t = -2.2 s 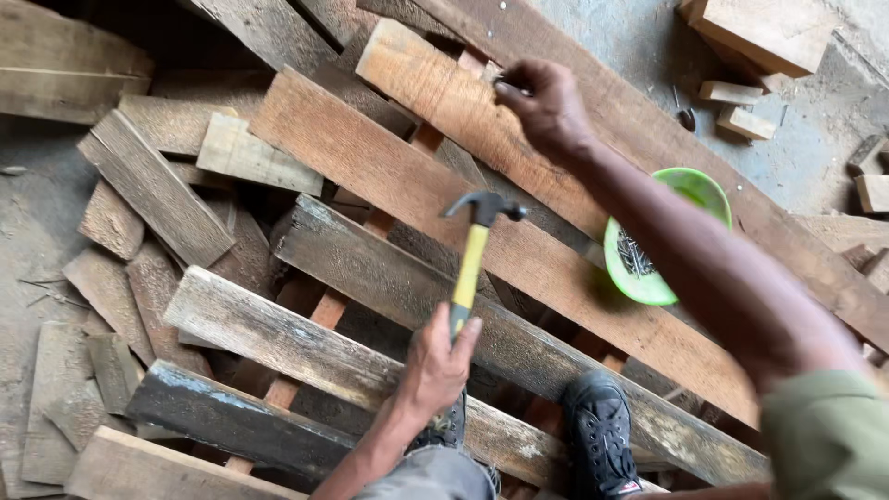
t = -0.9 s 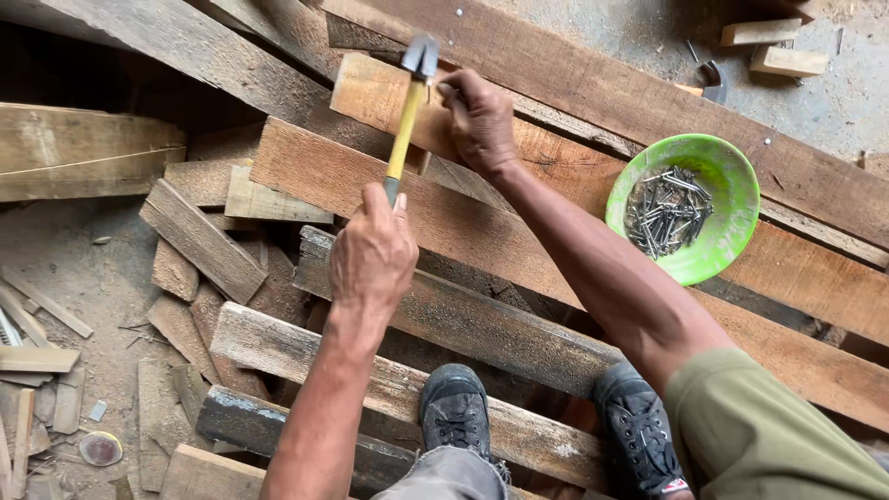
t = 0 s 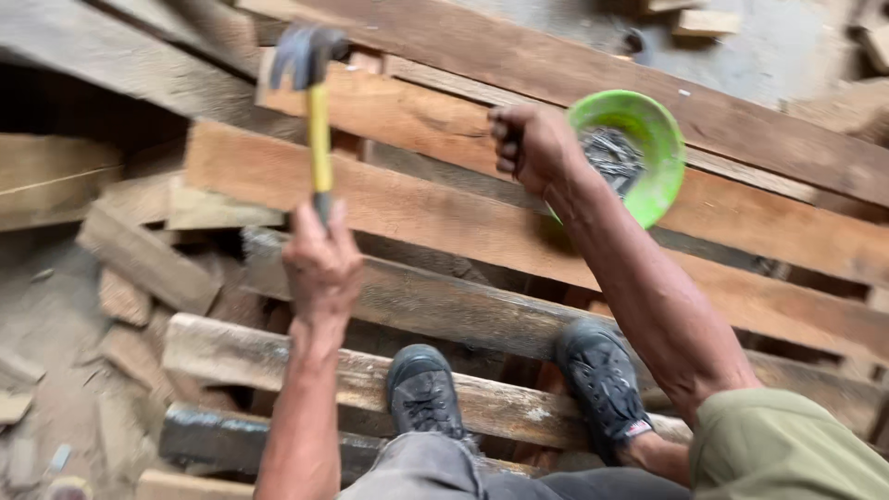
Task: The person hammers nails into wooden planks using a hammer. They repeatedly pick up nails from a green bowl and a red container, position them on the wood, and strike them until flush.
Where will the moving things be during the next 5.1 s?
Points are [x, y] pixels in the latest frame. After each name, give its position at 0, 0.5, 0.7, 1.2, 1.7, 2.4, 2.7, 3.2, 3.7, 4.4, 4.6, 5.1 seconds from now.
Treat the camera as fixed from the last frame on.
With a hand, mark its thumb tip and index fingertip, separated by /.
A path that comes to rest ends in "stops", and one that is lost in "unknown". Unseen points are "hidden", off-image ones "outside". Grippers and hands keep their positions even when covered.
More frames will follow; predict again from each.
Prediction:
yellow-handled claw hammer: [318, 128] [333, 204] [331, 205] [338, 206] [319, 206] [323, 202] [283, 121] [243, 92] [233, 62] [285, 63] [264, 120] [329, 132]
green bowl of nails: [618, 158] [603, 168] [606, 156] [673, 115] [656, 110] [685, 112] stops
small bunch of nails: [508, 142] hidden hidden hidden hidden [417, 79] [423, 80] [418, 76] [429, 72] [430, 59] [436, 57] [454, 55]
left hand: [329, 206]/[326, 208] [349, 262]/[339, 272] [349, 261]/[336, 272] [353, 263]/[342, 274] [340, 262]/[330, 278] [342, 264]/[337, 276] [298, 210]/[287, 204] [281, 178]/[276, 183] [278, 160]/[281, 170] [301, 161]/[284, 186] [306, 186]/[294, 189] [334, 198]/[322, 208]
right hand: [498, 111]/[495, 116] [655, 166]/[669, 185] [673, 155]/[665, 162] [728, 122]/[722, 134] [729, 56]/[740, 55] [404, 68]/[409, 75] [407, 67]/[416, 75] [403, 65]/[410, 82] [413, 60]/[417, 77] [418, 49]/[423, 73] [421, 41]/[426, 66] [431, 30]/[424, 45]

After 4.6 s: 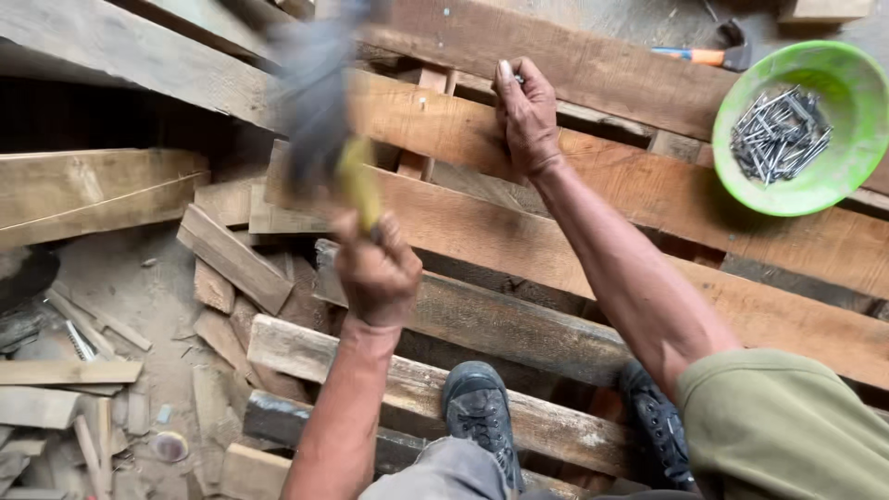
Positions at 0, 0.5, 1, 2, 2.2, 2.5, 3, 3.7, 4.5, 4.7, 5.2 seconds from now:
yellow-handled claw hammer: [350, 160] [405, 156] [386, 168] [372, 178] [314, 243] [311, 161] [335, 153] [335, 256] [364, 205] [389, 193] [395, 199]
small bunch of nails: [517, 79] [535, 74] [492, 103] [437, 138] [456, 114] [472, 86] [494, 84] [533, 106] [524, 112] [525, 123] [463, 172]
steel nail: hidden hidden [461, 112] [414, 131] stops
left hand: [386, 223]/[374, 224] [406, 222]/[395, 229] [393, 238]/[386, 253] [370, 262]/[369, 269] [367, 294]/[351, 284] [346, 262]/[337, 265] [362, 258]/[360, 256] [380, 290]/[397, 318] [389, 268]/[375, 271] [403, 266]/[392, 276] [398, 263]/[387, 260]
right hand: [502, 63]/[505, 89] [512, 49]/[503, 64] [460, 92]/[458, 95] [409, 131]/[410, 131] [439, 118]/[435, 115] [460, 79]/[465, 97] [480, 69]/[472, 97] [509, 87]/[499, 105] [495, 94]/[489, 103] [490, 101]/[485, 108] [441, 156]/[436, 162]

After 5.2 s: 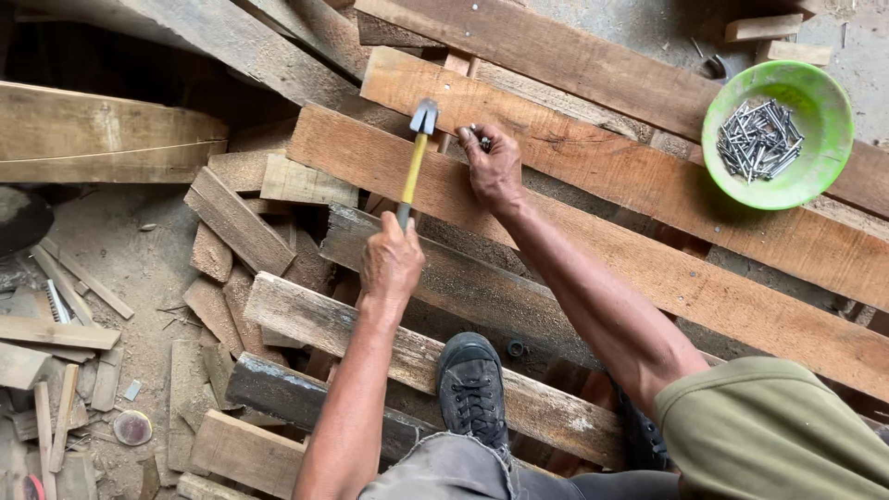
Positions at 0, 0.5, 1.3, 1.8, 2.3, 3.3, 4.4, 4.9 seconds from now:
yellow-handled claw hammer: [415, 164] [362, 194] [392, 206] [388, 228] [377, 212] [373, 222] [355, 233] [375, 231]
small bunch of nails: [482, 142] [434, 159] [471, 147] [464, 145] [468, 144] [450, 161] [416, 187] [415, 185]
left hand: [411, 224]/[400, 224] [368, 258]/[368, 268] [389, 264]/[387, 265] [394, 274]/[384, 253] [394, 262]/[390, 265] [381, 269]/[392, 290] [364, 283]/[377, 301] [373, 290]/[376, 300]
right hand: [464, 124]/[458, 131] [412, 148]/[414, 149] [454, 135]/[446, 141] [449, 133]/[442, 146] [452, 131]/[443, 142] [426, 157]/[431, 164] [395, 188]/[402, 188] [398, 185]/[401, 184]

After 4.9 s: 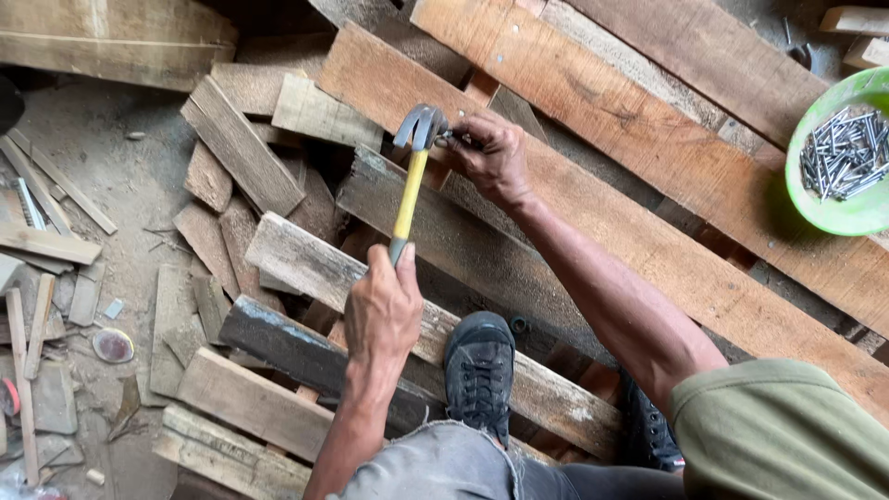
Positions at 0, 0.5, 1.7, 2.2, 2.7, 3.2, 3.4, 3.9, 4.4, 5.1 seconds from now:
yellow-handled claw hammer: [411, 187] [403, 175] [391, 201] [372, 235] [399, 253] [387, 250] [349, 271] [395, 289] [398, 255] [344, 261]
small bunch of nails: [463, 139] [510, 117] [501, 139] [436, 196] [437, 204] [468, 193] [479, 172] [526, 130] [487, 162] [434, 206]
left hand: [402, 255]/[401, 265] [399, 250]/[395, 258] [394, 259]/[380, 271] [378, 296]/[376, 310] [392, 312]/[384, 318] [378, 320]/[365, 326] [370, 344]/[356, 325] [375, 333]/[374, 338] [388, 310]/[373, 319] [358, 325]/[358, 338]
right hand: [442, 135]/[446, 136] [489, 98]/[479, 104] [481, 129]/[477, 126] [419, 189]/[416, 184] [423, 198]/[423, 200] [446, 192]/[445, 181] [465, 182]/[460, 176] [531, 122]/[515, 125] [583, 101]/[565, 100] [411, 205]/[411, 205]

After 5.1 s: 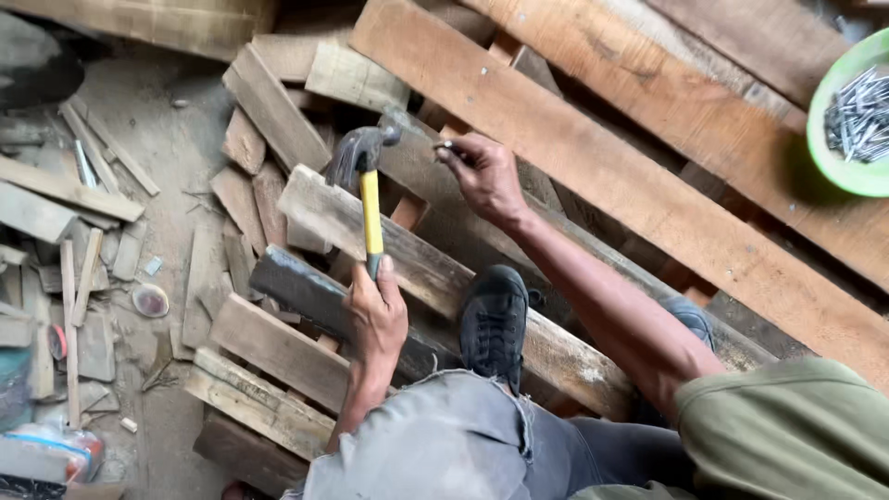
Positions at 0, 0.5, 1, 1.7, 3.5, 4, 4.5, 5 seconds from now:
yellow-handled claw hammer: [369, 201] [390, 230] [382, 231] [405, 228] [412, 254] [438, 332] [412, 332] [382, 305]
small bunch of nails: [456, 151] [433, 175] [433, 183] [500, 138] outside hidden hidden hidden
steel nail: [440, 146] [424, 173] [424, 179] hidden hidden hidden hidden hidden
left hand: [381, 261]/[380, 277] [388, 280]/[382, 289] [382, 277]/[367, 277] [402, 281]/[387, 287] [422, 303]/[412, 327] [452, 394]/[453, 412] [419, 387]/[421, 403] [399, 347]/[403, 357]
right hand: [434, 150]/[433, 150] [426, 178]/[426, 176] [428, 181]/[426, 175] [499, 119]/[499, 114] unknown

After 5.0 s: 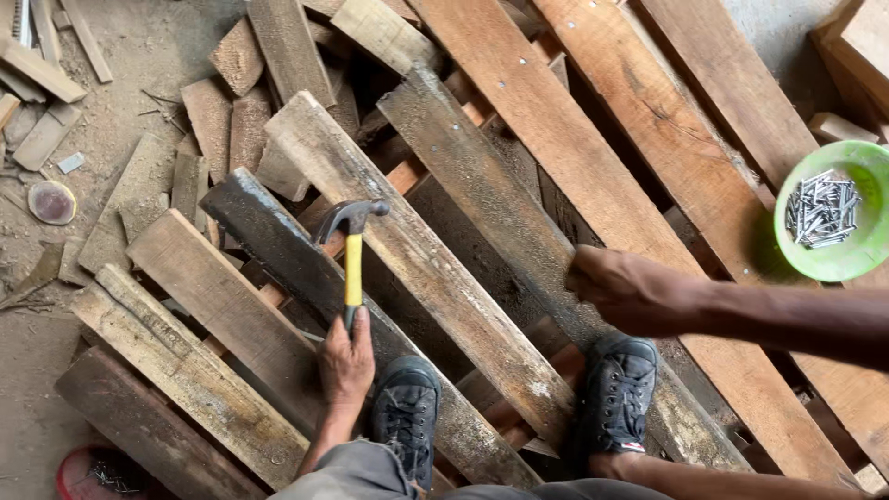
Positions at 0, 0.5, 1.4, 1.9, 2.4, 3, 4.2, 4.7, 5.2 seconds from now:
yellow-handled claw hammer: [353, 264] [310, 278] [307, 270] [344, 250] [345, 243] [332, 240] [300, 258] [316, 273] [319, 278]
small bunch of nails: hidden hidden [391, 180] [404, 185] [416, 190] [472, 152] [367, 206] hidden hidden
steel nail: hidden hidden [382, 175] hidden hidden hidden [361, 186] hidden hidden
left hand: [360, 312]/[359, 326] [316, 322]/[313, 338] [312, 313]/[314, 333] [328, 300]/[320, 311] [326, 304]/[319, 310] [322, 302]/[304, 315] [302, 314]/[298, 322] [315, 326]/[309, 335] [311, 326]/[302, 331]
right hand: [575, 287]/[585, 297] [426, 172]/[427, 193] [379, 178]/[377, 170] [376, 196]/[371, 196] [405, 194]/[402, 178] [467, 143]/[461, 114] [355, 206]/[355, 205] [354, 214]/[354, 211] [395, 206]/[389, 196]

